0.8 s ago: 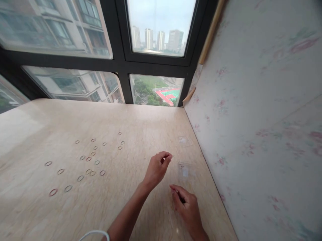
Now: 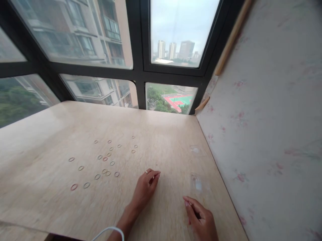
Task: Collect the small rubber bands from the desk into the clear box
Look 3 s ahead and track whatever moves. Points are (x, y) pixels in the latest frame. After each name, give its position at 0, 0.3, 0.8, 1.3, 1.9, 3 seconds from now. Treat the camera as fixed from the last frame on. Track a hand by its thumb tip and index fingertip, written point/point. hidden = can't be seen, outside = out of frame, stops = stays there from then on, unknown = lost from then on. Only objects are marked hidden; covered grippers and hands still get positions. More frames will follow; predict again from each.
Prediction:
small yellowish rubber band: (133, 137) (133, 137) (133, 137) (133, 139) (132, 150) (198, 175)
left hand: (159, 174)/(163, 173) (154, 179)/(158, 180) (152, 177)/(157, 179) (152, 176)/(157, 178) (152, 177)/(155, 179) (153, 173)/(156, 174)
right hand: (184, 202)/(179, 198) (168, 190)/(166, 187) (130, 140)/(132, 138) (131, 139)/(134, 141) (130, 150)/(133, 152) (198, 173)/(197, 175)

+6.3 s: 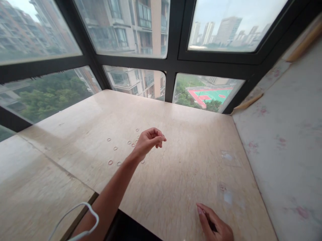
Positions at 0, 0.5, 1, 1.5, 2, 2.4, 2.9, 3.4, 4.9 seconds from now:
small olive-yellow rubber band: (166, 139) (224, 182) (251, 192) (239, 187) hidden hidden hidden hidden hidden
left hand: (164, 138)/(161, 138) (208, 179)/(202, 171) (237, 184)/(234, 184) (226, 184)/(228, 185) (161, 173)/(164, 171) (153, 171)/(156, 169) (153, 175)/(155, 176) (153, 174)/(157, 172) (154, 173)/(157, 173)
right hand: (200, 212)/(196, 207) (203, 208)/(197, 204) (203, 206)/(200, 211) (204, 205)/(203, 215) (204, 204)/(200, 201) (161, 167)/(164, 161) (140, 142)/(138, 138) (134, 159)/(133, 155) (157, 144)/(159, 144)

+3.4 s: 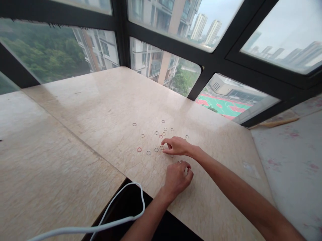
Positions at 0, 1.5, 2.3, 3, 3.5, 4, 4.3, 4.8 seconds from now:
small yellow rubber band: hidden (184, 140) (210, 146) (285, 212) (268, 204) hidden hidden hidden
left hand: (189, 170)/(191, 169) (187, 169)/(190, 170) (187, 167)/(189, 167) (191, 166)/(188, 164) (190, 165)/(187, 163) (189, 165)/(188, 164) (186, 164)/(185, 163) (143, 140)/(143, 136)
right hand: (165, 151)/(162, 146) (186, 140)/(186, 140) (212, 149)/(211, 150) (285, 213)/(279, 213) (272, 206)/(263, 202) (234, 217)/(225, 211) (238, 217)/(226, 212) (232, 218)/(223, 211)

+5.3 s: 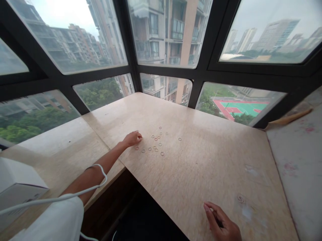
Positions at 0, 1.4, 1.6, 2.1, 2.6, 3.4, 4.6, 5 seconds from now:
small amber rubber band: (142, 139) (215, 161) (248, 193) (258, 205) hidden hidden hidden hidden
small yellow rubber band: (159, 137) hidden hidden hidden hidden hidden (160, 138) (165, 141)
left hand: (141, 139)/(142, 140) (216, 166)/(212, 166) (248, 194)/(245, 193) (255, 205)/(255, 207) (258, 208)/(257, 205) (172, 167)/(174, 168) (168, 158)/(167, 172) (168, 157)/(167, 171)
right hand: (207, 209)/(205, 206) (209, 205)/(204, 202) (210, 205)/(204, 202) (208, 206)/(203, 204) (208, 205)/(203, 203) (210, 197)/(204, 200) (160, 138)/(161, 139) (165, 143)/(165, 144)

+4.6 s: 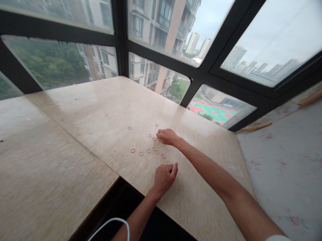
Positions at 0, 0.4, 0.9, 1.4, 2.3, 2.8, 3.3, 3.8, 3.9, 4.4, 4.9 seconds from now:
small yellow rubber band: (157, 137) (165, 142) (196, 154) (253, 203) hidden hidden hidden hidden hidden hidden hidden
small yellow rubber band: (154, 149) (154, 149) (154, 149) (154, 149) (154, 149) (154, 149) (154, 149) (164, 148) (169, 146) (214, 166) (244, 198)
left hand: (177, 163)/(174, 178) (176, 162)/(174, 177) (177, 162)/(175, 175) (179, 164)/(174, 174) (177, 163)/(174, 174) (156, 153)/(154, 149) (155, 150)/(153, 151) (167, 150)/(164, 151) (173, 150)/(168, 152) (221, 169)/(213, 171) (245, 199)/(245, 201)
right hand: (159, 138)/(159, 139) (166, 144)/(166, 145) (197, 154)/(197, 159) (254, 202)/(251, 203) (243, 210)/(236, 207) (219, 214)/(215, 212) (219, 211)/(214, 209) (220, 211)/(215, 210) (221, 211)/(215, 209) (223, 211)/(217, 210) (223, 210)/(219, 208)

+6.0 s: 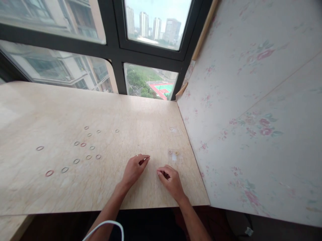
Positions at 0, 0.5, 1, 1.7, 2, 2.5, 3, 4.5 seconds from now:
small yellow rubber band: (89, 157) (89, 157) (88, 160) (108, 144) (134, 146) (177, 154) (178, 153) hidden
left hand: (149, 159)/(151, 159) (115, 176)/(119, 174) (116, 178)/(120, 180) (115, 176)/(120, 176) (114, 173)/(119, 173) (115, 172)/(118, 170) (115, 171)/(117, 169) (71, 151)/(75, 147)
right hand: (159, 172)/(156, 173) (117, 177)/(116, 170) (88, 160)/(88, 158) (105, 146)/(111, 147) (133, 149)/(136, 150) (177, 153)/(177, 154) (179, 152)/(179, 152) (152, 178)/(154, 176)

